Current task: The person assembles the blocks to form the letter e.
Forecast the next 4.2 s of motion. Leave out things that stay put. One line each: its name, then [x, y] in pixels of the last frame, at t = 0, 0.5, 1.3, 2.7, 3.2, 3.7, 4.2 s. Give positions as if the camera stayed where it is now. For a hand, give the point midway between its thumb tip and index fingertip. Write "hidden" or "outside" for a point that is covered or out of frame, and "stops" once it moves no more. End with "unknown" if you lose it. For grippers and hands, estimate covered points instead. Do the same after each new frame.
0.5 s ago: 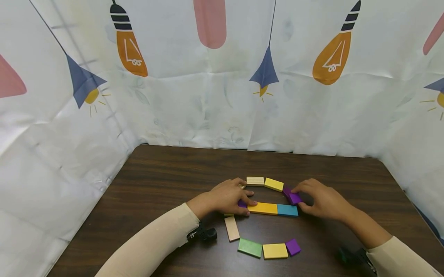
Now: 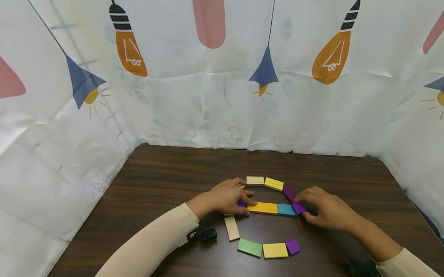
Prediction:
small purple square block: [299, 208] [301, 215] [302, 229] [302, 239] stops
right hand: [291, 211] [293, 218] [293, 232] [291, 240] [292, 228] [275, 218] unknown

